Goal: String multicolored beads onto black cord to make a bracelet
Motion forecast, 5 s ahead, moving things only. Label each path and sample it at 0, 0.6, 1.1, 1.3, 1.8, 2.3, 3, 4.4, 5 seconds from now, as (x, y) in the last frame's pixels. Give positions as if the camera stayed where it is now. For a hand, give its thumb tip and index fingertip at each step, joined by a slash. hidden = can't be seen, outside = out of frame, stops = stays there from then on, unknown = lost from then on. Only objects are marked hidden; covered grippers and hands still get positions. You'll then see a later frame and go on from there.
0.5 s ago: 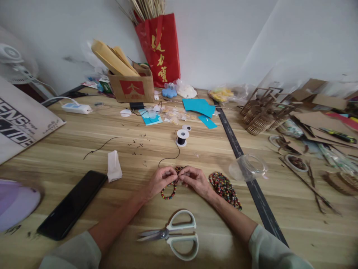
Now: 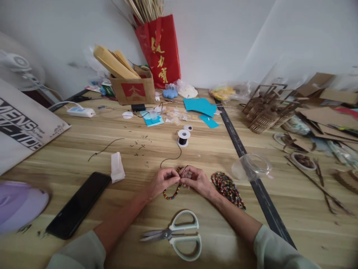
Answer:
right hand: (180, 181)/(181, 176) (182, 179)/(182, 180) (184, 175)/(186, 177) (186, 174)/(188, 176) (181, 181)/(183, 177) (181, 182)/(183, 179) (184, 174)/(187, 176) (182, 181)/(179, 182) (183, 180)/(179, 182)

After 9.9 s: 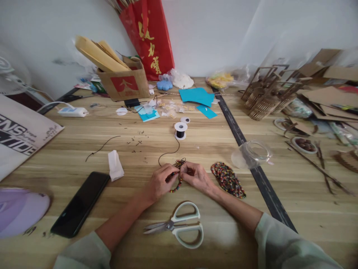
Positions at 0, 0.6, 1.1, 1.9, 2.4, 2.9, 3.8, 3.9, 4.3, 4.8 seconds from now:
left hand: (176, 174)/(180, 175) (178, 175)/(178, 178) (177, 179)/(177, 178) (179, 176)/(179, 179) (177, 173)/(177, 177) (176, 176)/(174, 182) stops

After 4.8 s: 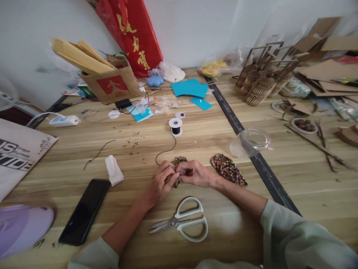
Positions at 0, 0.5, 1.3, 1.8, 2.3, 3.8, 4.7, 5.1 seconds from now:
left hand: (177, 174)/(175, 180) (181, 180)/(177, 175) (179, 177)/(176, 176) (178, 174)/(176, 175) (175, 170)/(174, 171) (179, 176)/(176, 177) stops
right hand: (178, 179)/(180, 180) (177, 175)/(179, 176) (175, 173)/(178, 173) (175, 172)/(178, 173) (175, 172)/(178, 173) (177, 173)/(177, 175) (181, 170)/(177, 171) (182, 168)/(180, 170)

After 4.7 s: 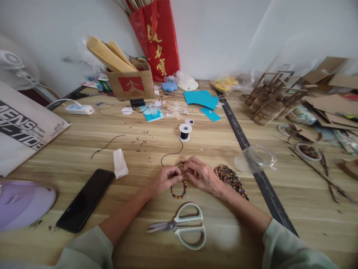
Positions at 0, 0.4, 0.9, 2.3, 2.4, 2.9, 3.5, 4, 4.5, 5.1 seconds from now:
right hand: (187, 174)/(184, 174) (188, 172)/(185, 174) (183, 179)/(181, 180) (184, 176)/(184, 180) (184, 177)/(183, 179) (184, 182)/(179, 180) (185, 177)/(181, 177) (184, 176)/(183, 178) (184, 177)/(184, 180) (182, 176)/(181, 176)

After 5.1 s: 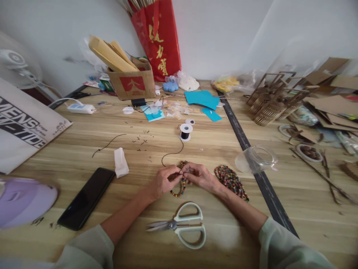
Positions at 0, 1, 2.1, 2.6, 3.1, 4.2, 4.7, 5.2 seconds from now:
multicolored bead bracelet on black cord: (178, 187) (177, 185) (178, 180) stops
right hand: (182, 176)/(182, 175) (182, 175)/(183, 175) (185, 175)/(187, 174) (182, 176)/(185, 176) (184, 178)/(186, 183) (185, 180)/(182, 181) (186, 179)/(186, 183) (185, 180)/(180, 180)

